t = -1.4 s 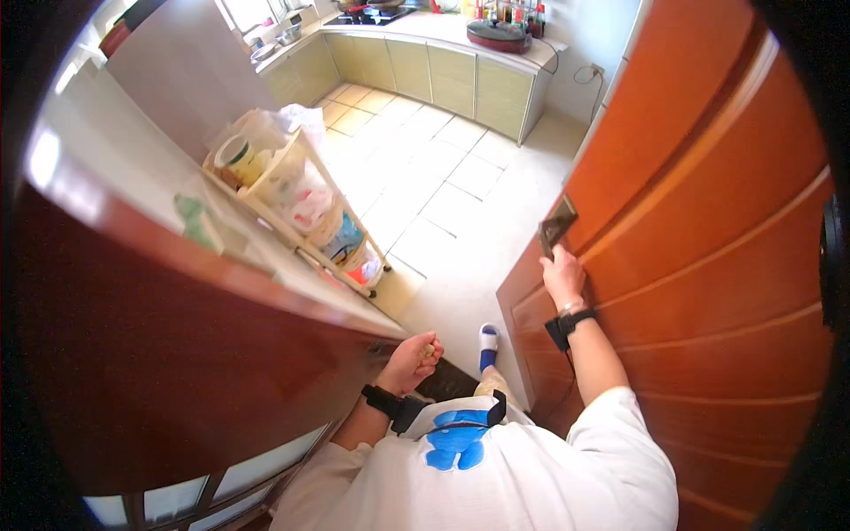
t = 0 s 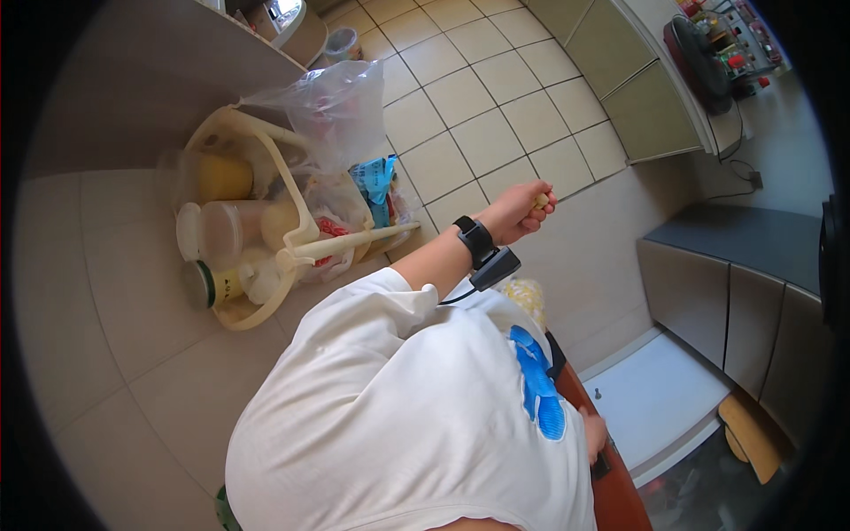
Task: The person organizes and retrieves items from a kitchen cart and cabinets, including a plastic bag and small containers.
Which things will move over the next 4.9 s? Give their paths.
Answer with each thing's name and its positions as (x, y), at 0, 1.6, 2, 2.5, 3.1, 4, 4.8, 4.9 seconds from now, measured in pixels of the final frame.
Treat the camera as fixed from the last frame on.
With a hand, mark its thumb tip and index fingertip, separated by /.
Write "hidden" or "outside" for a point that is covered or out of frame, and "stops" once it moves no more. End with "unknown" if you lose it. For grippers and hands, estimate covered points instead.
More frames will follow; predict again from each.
red-brown wooden door: (608, 478) outside outside stops
handful of peeled garlic cloves: (542, 202) (569, 176) (523, 178) (493, 98) (410, 5) outside outside outside
left hand: (549, 187)/(549, 200) (572, 161)/(575, 172) (526, 161)/(531, 171) (488, 76)/(500, 81) outside outside outside outside
right hand: (583, 409)/(585, 426) (612, 356)/(609, 363) (642, 297)/(641, 303) (642, 227)/(640, 231) (591, 71)/(592, 75) outside outside outside

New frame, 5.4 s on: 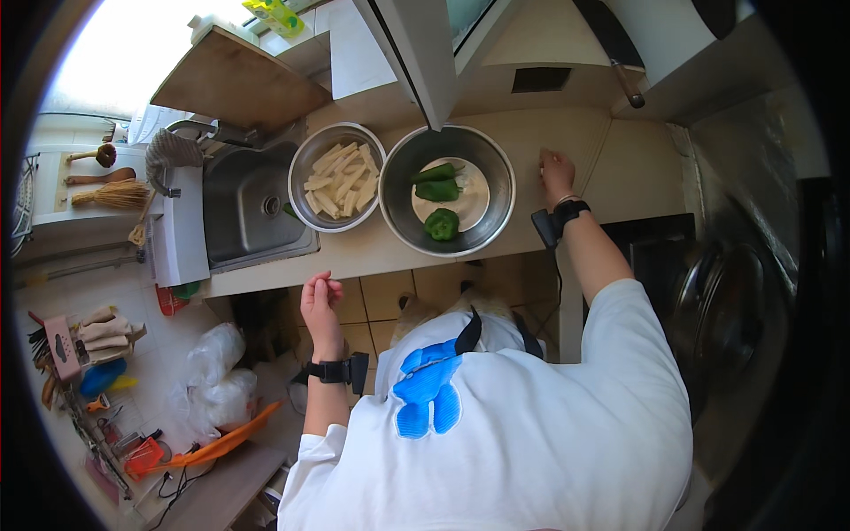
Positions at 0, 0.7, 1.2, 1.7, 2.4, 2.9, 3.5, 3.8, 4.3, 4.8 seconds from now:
left hand: (320, 280)/(328, 275) (321, 295)/(326, 290) (340, 307)/(351, 312) (352, 391)/(358, 396) (437, 452)/(442, 450) (467, 440)/(474, 436) (473, 446)/(476, 443) (470, 462)/(472, 460) (456, 481)/(456, 477) (455, 493)/(455, 491)
right hand: (541, 152)/(541, 157) (514, 158)/(514, 147) (540, 211)/(541, 212) (483, 331)/(485, 326) (411, 311)/(414, 307) (349, 300)/(352, 296) (349, 379)/(347, 373) (342, 402)/(343, 396) (336, 411)/(336, 405) (339, 493)/(340, 487)

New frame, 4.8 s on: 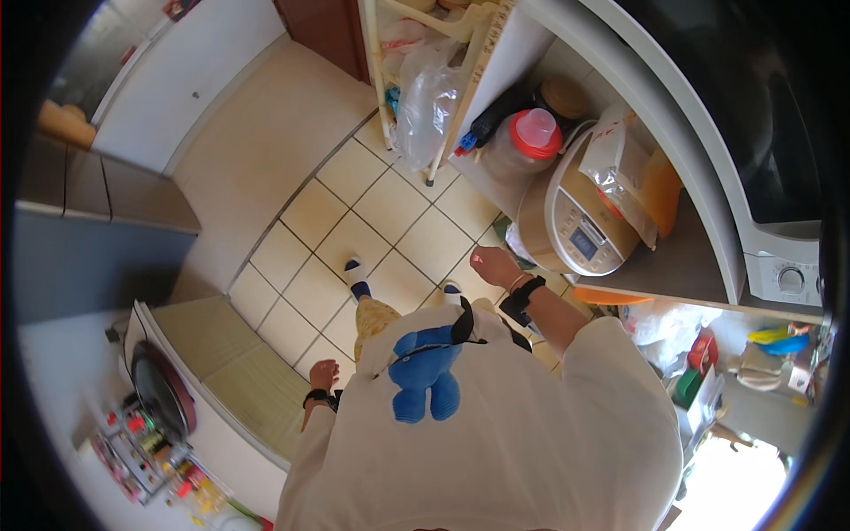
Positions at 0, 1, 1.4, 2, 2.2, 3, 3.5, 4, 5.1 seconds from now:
orange and clear plastic pouches: (635, 173) (635, 173) (621, 191) (488, 189) (436, 198) (374, 166) (372, 167) (375, 175) (411, 140)
left hand: (330, 361)/(332, 360) (266, 245)/(269, 245) (292, 172)/(294, 174) (399, 176)/(449, 135) (376, 176)/(403, 163) (284, 165)/(319, 150) (340, 147)/(356, 138) (336, 151)/(345, 152) (348, 142)/(346, 123)
right hand: (474, 259)/(476, 263) (461, 153)/(481, 158) (609, 166)/(623, 170) (431, 282)/(446, 259) (370, 287)/(384, 267) (376, 226)/(422, 215) (390, 223)/(400, 216) (408, 227)/(429, 221) (363, 253)/(457, 222)

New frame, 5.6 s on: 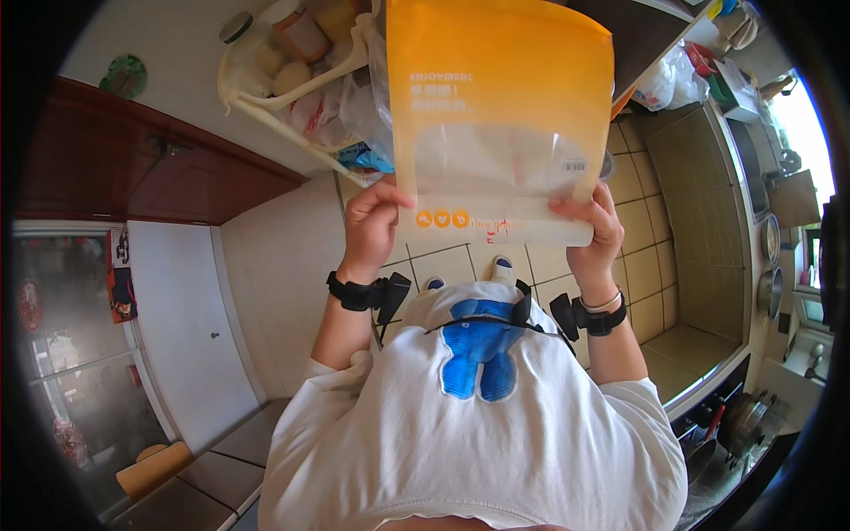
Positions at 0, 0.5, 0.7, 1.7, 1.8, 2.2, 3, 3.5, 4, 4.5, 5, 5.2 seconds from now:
orange and clear plastic pouches: (498, 126) (459, 145) (467, 150) (465, 202) (462, 221) (469, 223) (463, 205) (466, 198) (440, 196) (453, 200) (471, 198) (498, 176)
left hand: (407, 204)/(402, 188) (426, 192)/(404, 160) (430, 197)/(410, 164) (410, 207)/(410, 189) (404, 209)/(411, 194) (394, 208)/(414, 186) (417, 211)/(394, 182) (413, 213)/(401, 199) (430, 207)/(441, 194) (449, 208)/(448, 200) (451, 184)/(452, 178) (476, 179)/(477, 170)
right hand: (557, 214)/(557, 204) (578, 230)/(557, 172) (518, 226)/(531, 184) (530, 201)/(521, 188) (535, 207)/(525, 204) (540, 205)/(534, 213) (502, 231)/(506, 189) (506, 223)/(503, 204) (480, 222)/(483, 201) (496, 228)/(490, 187) (517, 218)/(508, 189) (534, 199)/(525, 188)

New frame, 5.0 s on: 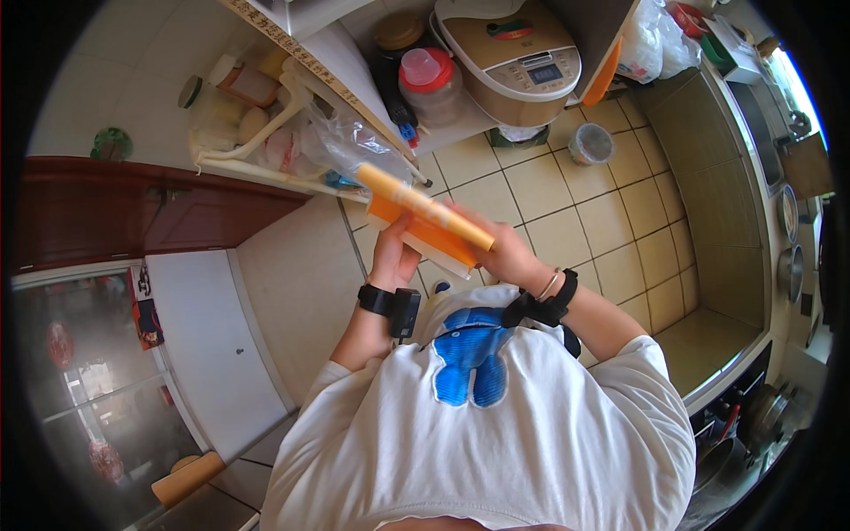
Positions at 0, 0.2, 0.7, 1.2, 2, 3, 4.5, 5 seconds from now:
orange and clear plastic pouches: (422, 220) (447, 194) (449, 178) (466, 186) (449, 183) (467, 209) (358, 212) (308, 266)
left hand: (404, 207)/(411, 198) (422, 202)/(429, 188) (458, 196)/(452, 179) (461, 176)/(459, 159) (452, 209)/(458, 177) (394, 211)/(392, 195) (369, 235)/(366, 217) (312, 282)/(313, 265)
right hand: (466, 238)/(451, 211) (486, 214)/(479, 201) (481, 242)/(485, 161) (489, 231)/(484, 161) (520, 233)/(497, 210) (516, 212)/(504, 194) (441, 171)/(446, 179) (398, 109)/(412, 128)

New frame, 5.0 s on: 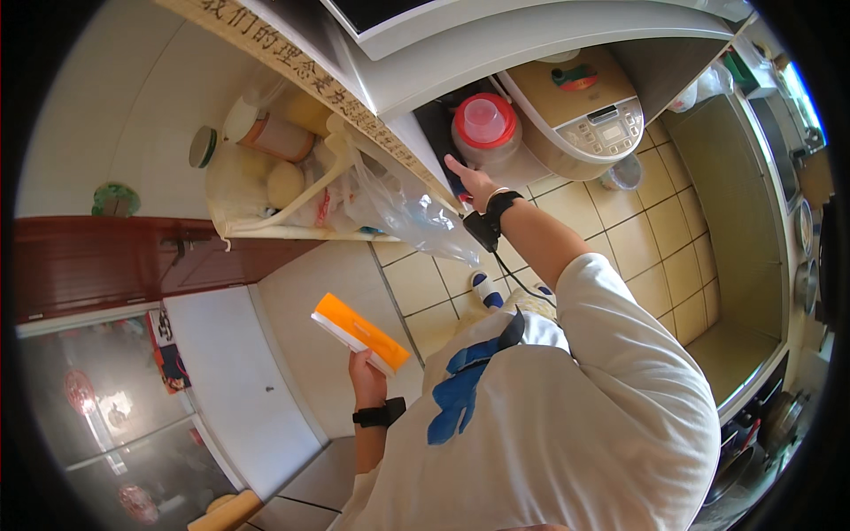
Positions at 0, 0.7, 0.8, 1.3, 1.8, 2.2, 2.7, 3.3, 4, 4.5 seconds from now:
orange and clear plastic pouches: (360, 333) (349, 302) (353, 296) (420, 304) (491, 299) (474, 317) (475, 309) (525, 214) (510, 193) (461, 157)
black mesh mat with blue brush: (441, 146) (444, 146) (450, 137) (557, 207) (545, 232) (502, 198) (520, 184) (536, 173) (531, 172) (586, 226)
small clear measuring cup: (483, 118) (483, 118) (483, 118) (483, 118) (483, 118) (483, 118) (495, 96) (481, 88) stops
left hand: (368, 352)/(364, 331) (354, 320)/(354, 300) (357, 315)/(357, 295) (410, 321)/(417, 297) (477, 324)/(486, 298) (464, 338)/(470, 314) (463, 329)/(471, 307) (509, 221)/(495, 200) (499, 198)/(479, 181) (479, 179)/(452, 157)
right hand: (446, 158)/(457, 174) (456, 163)/(453, 164) (458, 157)/(452, 159) (550, 223)/(533, 209) (575, 215)/(577, 215) (516, 166)/(488, 131) (527, 159)/(489, 122) (531, 157)/(491, 123) (514, 150)/(483, 112) (613, 208)/(584, 157)

